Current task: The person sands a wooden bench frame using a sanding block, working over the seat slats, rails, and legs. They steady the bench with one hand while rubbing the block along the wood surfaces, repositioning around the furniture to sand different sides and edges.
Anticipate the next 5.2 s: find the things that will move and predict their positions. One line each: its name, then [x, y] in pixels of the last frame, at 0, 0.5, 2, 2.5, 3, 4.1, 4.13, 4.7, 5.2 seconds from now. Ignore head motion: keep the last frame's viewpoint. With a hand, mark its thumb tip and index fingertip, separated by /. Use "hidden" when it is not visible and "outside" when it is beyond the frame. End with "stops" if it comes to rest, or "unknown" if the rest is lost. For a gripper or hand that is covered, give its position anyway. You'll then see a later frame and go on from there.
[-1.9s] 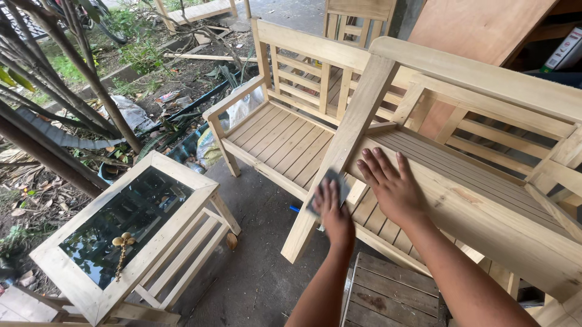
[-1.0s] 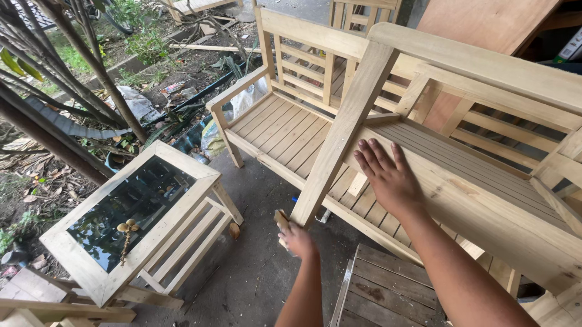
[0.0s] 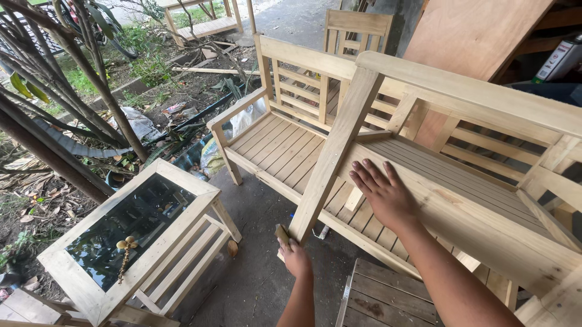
gray sanding block: [283, 236] [350, 177] [381, 165] [434, 208] outside outside outside [511, 317] [498, 307]
left hand: [284, 232]/[278, 226] [357, 187]/[344, 167] [385, 175]/[365, 144] [423, 208]/[437, 187] outside/[527, 312] outside outside [528, 314]/[533, 321] [511, 309]/outside
right hand: [372, 192]/[352, 170] [423, 216]/[440, 185] [489, 239]/[495, 208] [506, 255]/[517, 220] outside/[556, 317] outside/[555, 325] outside/[555, 326] [555, 322]/[559, 325] outside

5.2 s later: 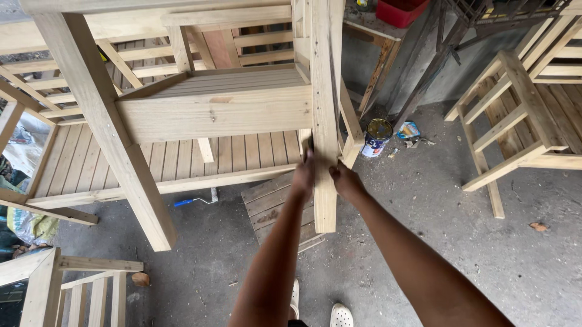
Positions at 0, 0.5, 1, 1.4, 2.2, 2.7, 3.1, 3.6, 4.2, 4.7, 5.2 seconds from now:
gray sanding block: [308, 150] [308, 158] [307, 180] [305, 154] [307, 173] [305, 176] [304, 177] [303, 179] [305, 204] [304, 173] [301, 144]
left hand: [312, 146]/[323, 160] [312, 156]/[320, 168] [310, 178]/[317, 187] [305, 154]/[321, 165] [307, 166]/[321, 175] [306, 174]/[319, 180] [307, 174]/[320, 182] [305, 182]/[317, 192] [310, 196]/[320, 208] [307, 171]/[318, 188] [300, 142]/[308, 151]
right hand: [324, 162]/[329, 158] [324, 176]/[329, 167] [323, 177]/[327, 175] [326, 179]/[328, 177] [326, 178]/[326, 181] [326, 185]/[327, 184] [327, 185]/[326, 186] [327, 187]/[327, 188] [327, 186]/[327, 187] [326, 186]/[327, 183] [327, 187]/[326, 179]

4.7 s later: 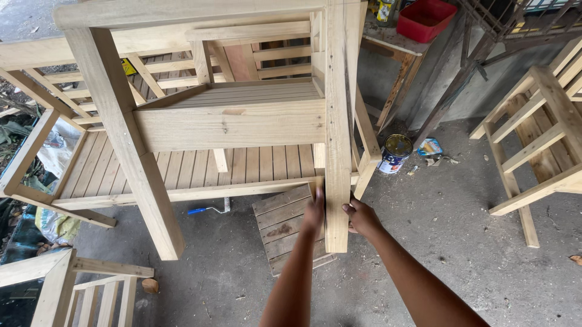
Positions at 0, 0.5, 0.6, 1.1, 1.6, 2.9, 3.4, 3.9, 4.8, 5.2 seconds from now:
gray sanding block: [318, 188] [315, 158] [318, 184] [316, 178] [318, 164] [325, 195] [323, 207] [328, 211] [318, 231] [319, 212]
left hand: [321, 186]/[332, 204] [314, 155]/[323, 165] [318, 180]/[326, 193] [317, 177]/[330, 195] [321, 168]/[334, 180] [328, 196]/[320, 178] [327, 202]/[321, 189] [328, 211]/[319, 195] [319, 229]/[321, 225] [324, 207]/[330, 201]
right hand: [340, 203]/[341, 200] [342, 203]/[341, 195] [340, 201]/[341, 200] [340, 202]/[340, 199] [340, 203]/[341, 193] [341, 173]/[343, 183] [340, 174]/[343, 186] [342, 174]/[342, 180] [341, 173]/[343, 175] [343, 175]/[344, 180]

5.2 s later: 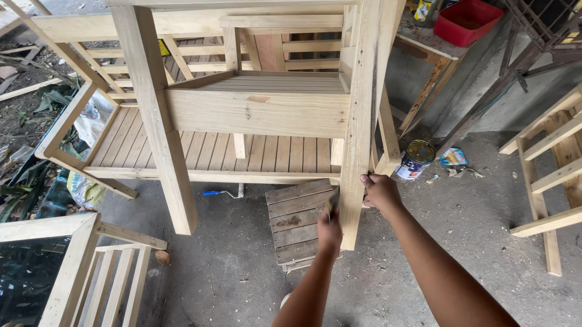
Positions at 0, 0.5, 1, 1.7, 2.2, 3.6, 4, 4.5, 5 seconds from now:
gray sanding block: [331, 208] [338, 193] [335, 209] [355, 118] [315, 108] [344, 115] [345, 110] [344, 121] [346, 104]
left hand: [337, 204]/[344, 199] [345, 194]/[348, 202] [343, 207]/[347, 211] [355, 122]/[353, 114] [321, 124]/[320, 113] [346, 115]/[345, 121] [343, 117]/[345, 121] [345, 116]/[343, 122] [343, 114]/[348, 119]
right hand: [360, 175]/[360, 180] [363, 177]/[363, 181] [363, 178]/[364, 183] [371, 136]/[378, 115] [367, 133]/[369, 133] stops

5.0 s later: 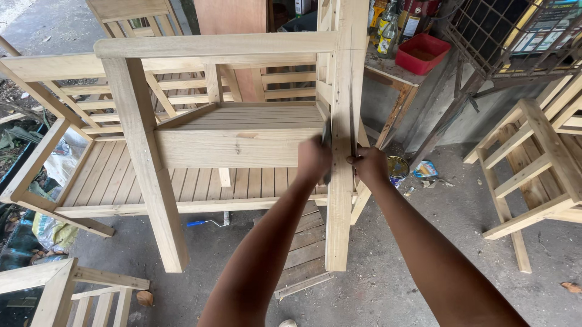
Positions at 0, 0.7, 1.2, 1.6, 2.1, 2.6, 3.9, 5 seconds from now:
gray sanding block: [326, 134] [326, 150] [328, 140] [328, 174] [338, 97] [307, 121] [360, 96] [305, 137]
left hand: [325, 143]/[330, 146] [327, 148]/[328, 150] [328, 148]/[329, 151] [325, 182]/[325, 186] [337, 115]/[339, 117] [310, 130]/[311, 121] [348, 116]/[353, 84] [305, 154]/[300, 139]
right hand: [345, 157]/[347, 157] [346, 157]/[348, 155] [347, 157]/[351, 158] [348, 156]/[351, 152] [349, 158]/[351, 148] [348, 154]/[352, 148] [356, 129]/[355, 123] [349, 172]/[350, 164]

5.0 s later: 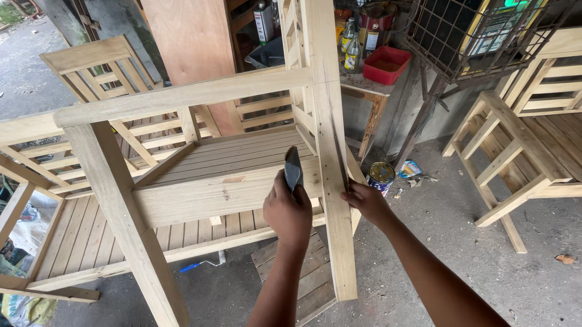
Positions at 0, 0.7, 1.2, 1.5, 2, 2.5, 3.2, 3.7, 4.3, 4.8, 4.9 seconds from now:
gray sanding block: [293, 169] [327, 172] [324, 181] [320, 151] [320, 168] [319, 174] [314, 193] [312, 169] [316, 177] [320, 196] [321, 209]
left hand: [296, 186]/[287, 172] [334, 178]/[315, 159] [328, 192]/[309, 175] [325, 164]/[310, 146] [328, 178]/[308, 163] [327, 191]/[307, 173] [324, 205]/[306, 188] [320, 185]/[304, 170] [329, 189]/[309, 174] [325, 209]/[308, 196] [326, 219]/[310, 205]
right hand: [340, 194]/[340, 184] [340, 155]/[338, 133] [336, 151]/[326, 137] [336, 150]/[324, 140] [333, 156]/[325, 140] [330, 161]/[322, 136] [324, 168]/[321, 136] [323, 169]/[321, 136] [327, 183]/[313, 172] [329, 193]/[319, 187] [325, 193]/[319, 188]

